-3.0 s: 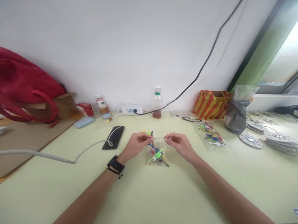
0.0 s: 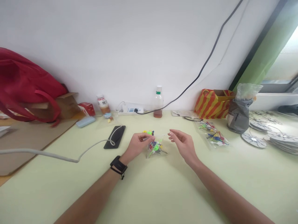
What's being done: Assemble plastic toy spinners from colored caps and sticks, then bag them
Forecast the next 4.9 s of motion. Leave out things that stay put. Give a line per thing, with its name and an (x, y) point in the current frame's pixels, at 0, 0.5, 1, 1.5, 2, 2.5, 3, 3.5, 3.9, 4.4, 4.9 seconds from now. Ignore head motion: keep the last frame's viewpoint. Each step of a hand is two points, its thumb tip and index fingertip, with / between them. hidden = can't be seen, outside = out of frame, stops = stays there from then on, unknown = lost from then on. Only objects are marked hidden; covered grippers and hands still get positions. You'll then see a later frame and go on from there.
clear plastic bag of spinners: (156, 148) (158, 151) (158, 153) (156, 158) (164, 151) (185, 130) (194, 123) stops
black plastic cap: hidden hidden hidden hidden hidden hidden hidden (152, 141) (152, 141) (151, 142) (159, 154)
green plastic cap: hidden hidden hidden (149, 133) (149, 133) (148, 133) (152, 134) (159, 138) (160, 138) stops
blue plastic cap: hidden hidden hidden hidden hidden (144, 140) (147, 143) (150, 145) (153, 146) (156, 146) (154, 140)
red plastic cap: hidden hidden hidden hidden hidden hidden (152, 144) (155, 146) (159, 146) (159, 146) (162, 141)
yellow plastic cap: (145, 132) (145, 132) (145, 132) (145, 132) (145, 132) (148, 134) (151, 135) (154, 137) (155, 137) (154, 135) (154, 135)
black plastic stick: hidden hidden hidden hidden hidden (153, 140) (157, 141) (167, 145) (172, 139) (175, 139) (175, 138)
white plastic stick: hidden hidden hidden hidden hidden hidden hidden (155, 149) (162, 146) stops
green plastic stick: hidden hidden hidden hidden hidden hidden (155, 141) (162, 143) (164, 138) stops
yellow plastic stick: hidden hidden hidden hidden hidden (152, 140) (155, 142) (161, 143) (165, 142) stops
blue plastic stick: hidden hidden hidden hidden hidden (153, 135) (157, 138) (165, 146) (166, 140) (168, 139) (170, 138)
red plastic stick: hidden hidden hidden hidden hidden (153, 144) (156, 146) (166, 149) (170, 139) stops
left hand: (155, 139)/(155, 139) (155, 141)/(157, 142) (155, 142)/(156, 143) (157, 144)/(158, 148) (150, 133)/(153, 141) (149, 138)/(149, 129) (157, 150)/(157, 135) (156, 145)/(158, 137) (151, 147)/(155, 138) (153, 144)/(154, 140) (162, 158)/(163, 155)
right hand: (169, 134)/(168, 131) (164, 139)/(162, 140) (164, 142)/(164, 144) (163, 145)/(162, 148) (171, 138)/(170, 141) (182, 134)/(179, 136) (183, 135)/(183, 129) (166, 144)/(162, 138) (171, 140)/(167, 138) (175, 139)/(173, 141) (177, 138)/(176, 140)

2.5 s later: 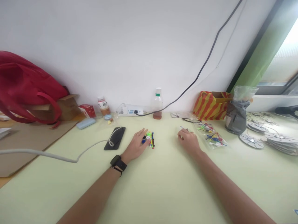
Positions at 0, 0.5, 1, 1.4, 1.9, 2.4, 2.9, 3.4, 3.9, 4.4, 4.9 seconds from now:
clear plastic bag of spinners: (184, 131) (193, 124) stops
black plastic cap: hidden hidden (152, 142) (152, 142) (151, 143) (159, 155) (155, 147) (154, 143) (157, 143) (156, 142) (156, 145)
green plastic cap: (149, 134) (152, 135) (159, 139) (160, 139) (160, 139) (159, 137) stops
blue plastic cap: (144, 141) (147, 144) (151, 146) (153, 147) (156, 146) (154, 141) (152, 139) stops
red plastic cap: hidden (152, 145) (155, 147) (159, 147) (159, 147) (162, 142) stops
yellow plastic cap: (148, 135) (151, 137) (154, 138) (155, 138) (154, 136) stops
black plastic stick: (153, 141) (157, 142) (167, 146) (172, 140) (175, 140) (175, 139) (179, 134) (175, 134) (158, 143) (156, 143) (156, 145)
white plastic stick: hidden hidden (155, 149) (162, 146) (162, 146) (162, 146) (162, 146) (162, 146) hidden hidden hidden
green plastic stick: hidden (155, 141) (162, 143) (164, 139) stops
yellow plastic stick: (152, 141) (155, 143) (161, 144) (165, 142) (165, 142) (165, 142) (165, 142) (165, 142) hidden hidden hidden
blue plastic stick: (153, 136) (157, 139) (165, 147) (166, 141) (167, 140) (170, 139) (172, 135) stops
red plastic stick: (153, 145) (156, 146) (165, 150) (169, 139) (171, 139) (170, 138) (167, 136) stops
left hand: (150, 139)/(149, 130) (157, 151)/(157, 136) (156, 146)/(158, 138) (151, 148)/(155, 139) (153, 145)/(154, 141) (162, 159)/(163, 156) (159, 150)/(158, 147) (157, 147)/(156, 142) (157, 154)/(160, 140) (158, 146)/(159, 140) (158, 147)/(159, 142)
right hand: (182, 135)/(179, 137) (182, 136)/(182, 131) (166, 145)/(161, 139) (171, 141)/(166, 139) (175, 140)/(173, 142) (177, 139)/(176, 141) (182, 136)/(179, 136) (176, 132)/(177, 134) (164, 142)/(164, 142) (163, 143)/(160, 142) (163, 144)/(162, 143)

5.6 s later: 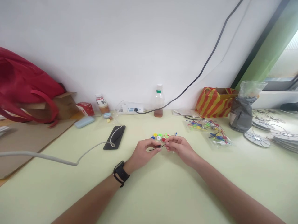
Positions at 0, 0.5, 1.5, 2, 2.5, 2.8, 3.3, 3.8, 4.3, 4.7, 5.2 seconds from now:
black plastic cap: (157, 146) (159, 144) (160, 144) (158, 144) (152, 136) (145, 131) (143, 134) (143, 140) stops
white plastic cap: (159, 138) (159, 138) (159, 138) (159, 138) (159, 138) (159, 138) (159, 138) (159, 138) (159, 139) (159, 150) (158, 144)
black plastic stick: (158, 147) (160, 146) (161, 146) (158, 147) (153, 138) (144, 132) (144, 134) (143, 141) (144, 138) stops
white plastic stick: hidden hidden hidden hidden hidden (171, 145) (170, 142) (168, 138) (166, 140) (173, 139) (165, 139)
left hand: (161, 150)/(161, 147) (159, 147)/(159, 142) (159, 145)/(160, 141) (157, 143)/(158, 141) (151, 135)/(151, 134) (140, 129)/(144, 129) (148, 136)/(146, 134) (148, 138)/(150, 136) (160, 151)/(164, 140) (161, 152)/(163, 149) (162, 150)/(160, 142)
right hand: (166, 143)/(165, 143) (167, 142)/(164, 136) (162, 149)/(159, 139) (165, 150)/(164, 149) (169, 146)/(168, 145) (174, 143)/(173, 145) (173, 143)/(171, 145) (173, 143)/(171, 143) (172, 144)/(166, 143) (171, 139)/(169, 139) (169, 140)/(168, 140)

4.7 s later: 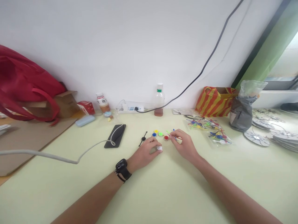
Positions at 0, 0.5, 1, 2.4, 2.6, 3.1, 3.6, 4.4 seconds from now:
white plastic cap: (160, 148) (158, 142) (161, 144) (161, 146) (163, 147) (160, 141) stops
white plastic stick: (173, 137) (166, 137) (162, 145) (161, 148) (164, 149) (161, 142) (162, 144) (160, 141)
left hand: (162, 150)/(163, 147) (162, 148)/(160, 140) (164, 148)/(165, 143) (163, 148)/(162, 147) (164, 149)/(164, 146) (161, 144)/(161, 139) (160, 143)/(160, 139) (159, 142)/(158, 139)
right hand: (172, 137)/(169, 138) (169, 139)/(169, 138) (164, 146)/(165, 145) (167, 140)/(166, 139) (167, 141)/(166, 138) (168, 141)/(165, 131) (165, 142)/(164, 139) (168, 136)/(172, 151)

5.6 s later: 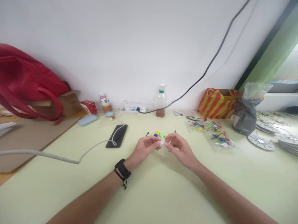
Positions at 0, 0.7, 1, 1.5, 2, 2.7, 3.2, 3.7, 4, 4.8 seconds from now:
white plastic cap: (162, 142) (161, 142) (161, 142) (161, 142) (161, 142) (162, 143) (162, 143) (151, 130) stops
white plastic stick: (163, 144) (163, 144) (161, 143) (162, 145) (163, 145) (163, 145) (163, 145) (151, 130) (151, 129) (148, 130)
left hand: (161, 143)/(162, 141) (160, 142)/(161, 141) (160, 142)/(162, 141) (160, 142)/(161, 141) (160, 142)/(162, 142) (162, 143)/(162, 142) (161, 142)/(162, 141) (149, 131)/(150, 128) (149, 131)/(149, 127) (144, 129)/(147, 129)
right hand: (167, 143)/(166, 142) (168, 146)/(166, 147) (168, 144)/(165, 137) (168, 147)/(164, 135) (169, 144)/(169, 151) (168, 146)/(167, 131) (167, 145)/(172, 152) (177, 138)/(173, 136) (177, 139)/(172, 137) (176, 141)/(174, 142)

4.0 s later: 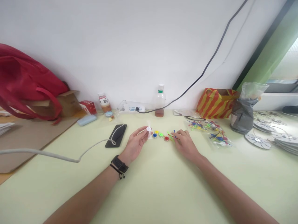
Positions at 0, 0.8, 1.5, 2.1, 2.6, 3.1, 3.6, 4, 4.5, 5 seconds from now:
white plastic cap: (149, 129) (147, 130) (151, 142) hidden hidden (143, 138) (143, 138) (143, 138) hidden hidden
green plastic cap: (161, 134) (161, 134) (161, 134) (161, 134) (161, 134) (161, 134) (158, 139) (156, 141) (153, 144) (157, 140)
blue plastic cap: (155, 135) (155, 135) (155, 135) (155, 135) (155, 136) (159, 137) (162, 138) (165, 138) (166, 136) (166, 136)
white plastic stick: (149, 129) (146, 129) (151, 142) hidden hidden (142, 135) stops
green plastic stick: (171, 138) (171, 138) (171, 138) (171, 138) (171, 138) (169, 136) (170, 135) (171, 134) (164, 144) (170, 134)
left hand: (147, 130)/(148, 127) (142, 129)/(146, 129) (153, 144)/(154, 143) (143, 142)/(152, 139) (160, 147)/(160, 136) (163, 149)/(162, 141) (158, 144)/(156, 140) (161, 150)/(165, 148) (160, 146)/(155, 144) (161, 146)/(158, 139)
right hand: (175, 138)/(170, 136) (175, 140)/(173, 141) (176, 138)/(175, 139) (175, 139)/(173, 140) (177, 139)/(175, 141) (172, 137)/(167, 136) (169, 139)/(160, 139) (173, 136)/(168, 135) (171, 143)/(165, 143) (171, 136)/(169, 140)

